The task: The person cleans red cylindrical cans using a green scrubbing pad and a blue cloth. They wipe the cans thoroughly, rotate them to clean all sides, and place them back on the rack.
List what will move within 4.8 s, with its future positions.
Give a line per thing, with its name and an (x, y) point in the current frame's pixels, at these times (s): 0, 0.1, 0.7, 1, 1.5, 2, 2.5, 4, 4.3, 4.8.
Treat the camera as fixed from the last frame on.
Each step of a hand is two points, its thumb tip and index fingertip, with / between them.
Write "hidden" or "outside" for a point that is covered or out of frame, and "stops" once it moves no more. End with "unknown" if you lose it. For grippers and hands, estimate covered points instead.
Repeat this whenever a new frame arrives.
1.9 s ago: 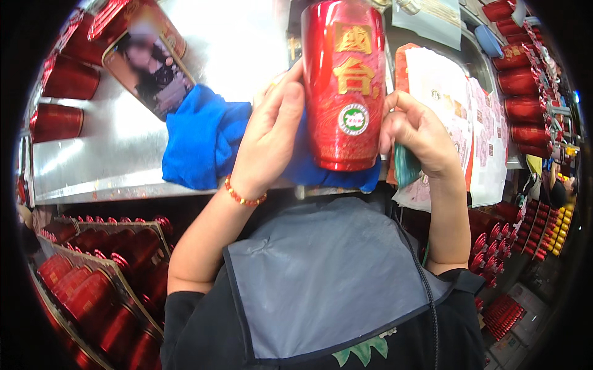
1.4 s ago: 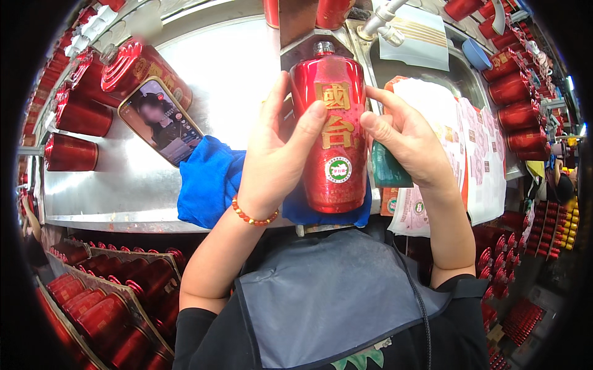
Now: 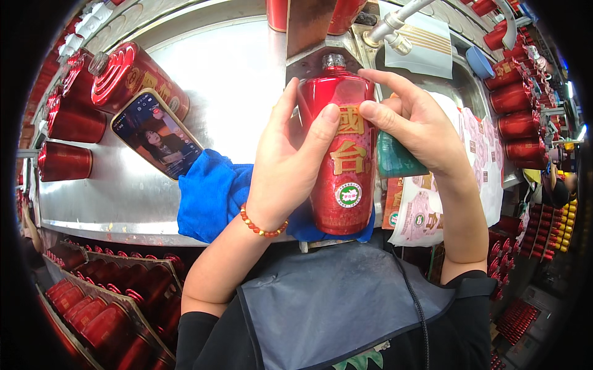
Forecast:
green scraper pad: (399, 157) (399, 156) (395, 147) (395, 148) (385, 80) (387, 53) (376, 75) (386, 158) (413, 136) (379, 188)
left hand: (332, 111)/(304, 85) (332, 109)/(307, 84) (331, 99)/(307, 78) (330, 100)/(311, 80) (354, 117)/(312, 81) (355, 117)/(315, 85) (354, 119)/(314, 85) (344, 112)/(309, 81) (343, 162)/(285, 95) (341, 241)/(294, 132)
right hand: (361, 108)/(360, 79) (358, 108)/(357, 81) (356, 97)/(357, 71) (355, 95)/(353, 75) (375, 92)/(362, 58) (375, 72)/(363, 44) (370, 86)/(361, 61) (391, 143)/(388, 129) (404, 143)/(406, 126) (377, 223)/(368, 199)

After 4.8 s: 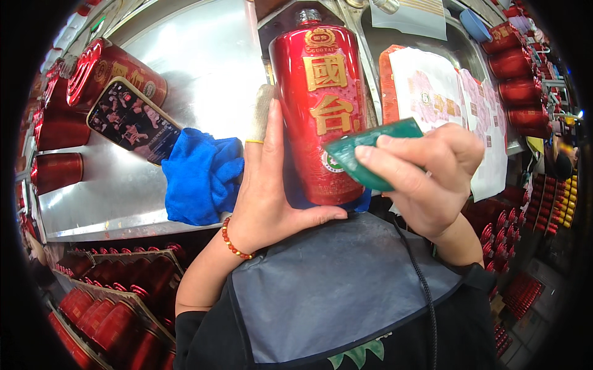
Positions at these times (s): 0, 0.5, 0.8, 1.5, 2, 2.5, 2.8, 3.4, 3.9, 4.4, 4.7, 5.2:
green scraper pad: (372, 153) (358, 185) (379, 141) (366, 165) (386, 202) (345, 225) (342, 221) (385, 165) (368, 161) (338, 196) (384, 108) (364, 107)
left hand: (338, 214)/(273, 98) (330, 193)/(271, 97) (326, 193)/(268, 99) (330, 191)/(272, 97) (337, 180)/(283, 92) (338, 177)/(285, 90) (326, 172)/(293, 100) (337, 189)/(282, 104) (331, 189)/(278, 103) (330, 190)/(279, 104) (331, 192)/(280, 106) (334, 195)/(287, 104)
right hand: (374, 191)/(361, 164) (376, 189)/(363, 166) (383, 171)/(372, 152) (374, 187)/(363, 170) (391, 195)/(392, 181) (365, 213)/(349, 201) (369, 201)/(350, 183) (380, 195)/(361, 168) (375, 193)/(355, 170) (368, 207)/(346, 186) (374, 117)/(372, 90) (372, 102)/(357, 71)

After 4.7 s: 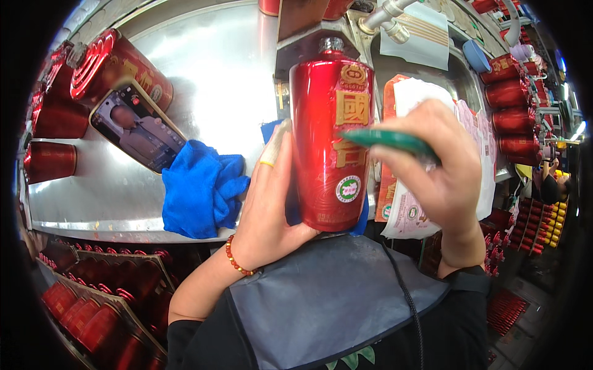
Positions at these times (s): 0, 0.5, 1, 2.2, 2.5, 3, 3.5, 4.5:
green scraper pad: (389, 143) (372, 141) (354, 134) (362, 147) (391, 100) (347, 211) (400, 93) (486, 175)
crumpled blue cloth: (203, 191) (203, 191) (203, 191) (203, 191) (203, 191) (203, 191) (203, 191) (333, 129)
right hand: (378, 150)/(381, 126) (378, 136)/(370, 107) (372, 144)/(354, 114) (376, 139)/(361, 111) (388, 126)/(373, 96) (362, 210)/(350, 203) (389, 104)/(393, 87) (472, 178)/(484, 167)

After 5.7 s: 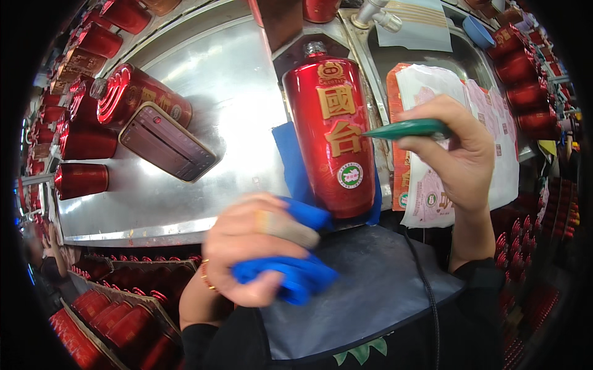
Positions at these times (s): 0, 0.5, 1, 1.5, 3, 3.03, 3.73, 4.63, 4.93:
green scraper pad: (410, 129) (372, 172) (364, 150) (347, 175) (368, 82) (365, 82) (355, 82) (389, 45) (409, 49)
crumpled blue cloth: (289, 257) (198, 204) stops
left hand: (281, 271)/(297, 247) (285, 218)/(253, 181) (362, 213)/(290, 115) (362, 210)/(293, 115) (365, 210)/(298, 119) (365, 210)/(299, 119) (365, 206)/(304, 116) (374, 205)/(309, 115) (372, 206)/(308, 115)
right hand: (406, 140)/(406, 119) (386, 177)/(373, 156) (384, 166)/(364, 143) (383, 176)/(358, 149) (364, 100)/(352, 78) (363, 98)/(350, 76) (351, 96)/(339, 77) (379, 50)/(374, 29) (401, 46)/(398, 34)

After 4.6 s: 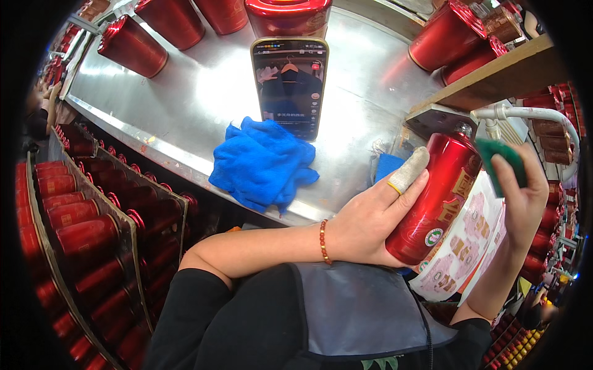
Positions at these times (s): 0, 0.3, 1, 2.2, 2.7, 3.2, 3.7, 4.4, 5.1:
red bottle with gold lettering: (435, 196) (437, 200) (440, 195) (437, 198) (438, 196) (436, 196) (450, 202) stops
green scraper pad: (501, 165) (502, 170) (487, 190) (447, 234) (492, 200) (481, 195) (437, 239) (489, 279) (476, 299)
crumpled blue cloth: (262, 164) (262, 164) (262, 164) (262, 164) (262, 164) (262, 164) (262, 159) (406, 213) (309, 164)
left hand: (413, 259)/(426, 168) (411, 259)/(426, 168) (389, 260)/(406, 160) (411, 260)/(427, 165) (398, 264)/(418, 161) (377, 261)/(400, 158) (270, 186)/(272, 149) (391, 260)/(405, 246) (316, 186)/(323, 151)
right hand: (494, 162)/(501, 147) (501, 165)/(503, 154) (478, 194)/(489, 179) (450, 238)/(454, 219) (493, 191)/(494, 185) (474, 192)/(478, 184) (426, 246)/(439, 234) (506, 272)/(499, 266) (479, 280)/(485, 289)

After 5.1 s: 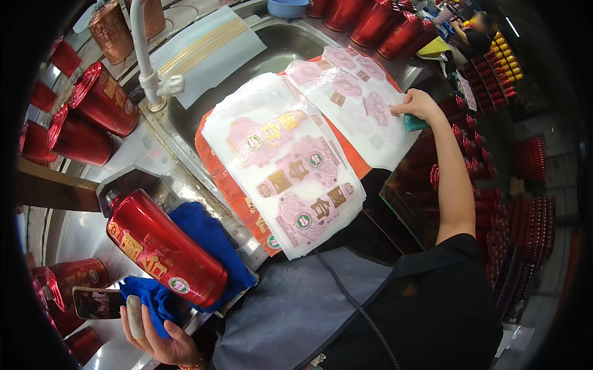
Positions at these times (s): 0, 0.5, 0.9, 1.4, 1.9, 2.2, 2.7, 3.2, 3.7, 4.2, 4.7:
red bottle with gold lettering: (164, 248) (164, 248) (160, 253) (163, 250) (173, 241) (171, 241) (173, 237) (170, 243) stops
green scraper pad: (414, 122) (425, 112) (361, 124) (227, 280) (198, 247) (193, 211) (259, 263) (260, 264) (257, 255) stops
clear decal with gold square seal: (378, 107) (378, 107) (331, 89) (235, 263) (210, 232) (214, 214) (218, 204) (216, 215) (211, 215) (203, 213) (201, 215)
left hand: (155, 319)/(134, 306) (238, 279)/(206, 247) (241, 281)/(153, 270) (233, 273)/(144, 256) (183, 255)/(148, 232) (171, 258)/(150, 230) (178, 255)/(160, 223) (145, 229)/(137, 203) (143, 248)/(135, 218) (173, 263)/(143, 226) (180, 262)/(145, 225)
right hand: (391, 112)/(407, 105) (414, 94)/(414, 96) (330, 95)/(325, 90) (192, 270)/(177, 270) (159, 235)/(148, 224) (147, 195)/(146, 178) (203, 260)/(187, 192) (206, 261)/(189, 194) (201, 248)/(191, 200) (197, 252)/(189, 198) (196, 254)/(184, 203)

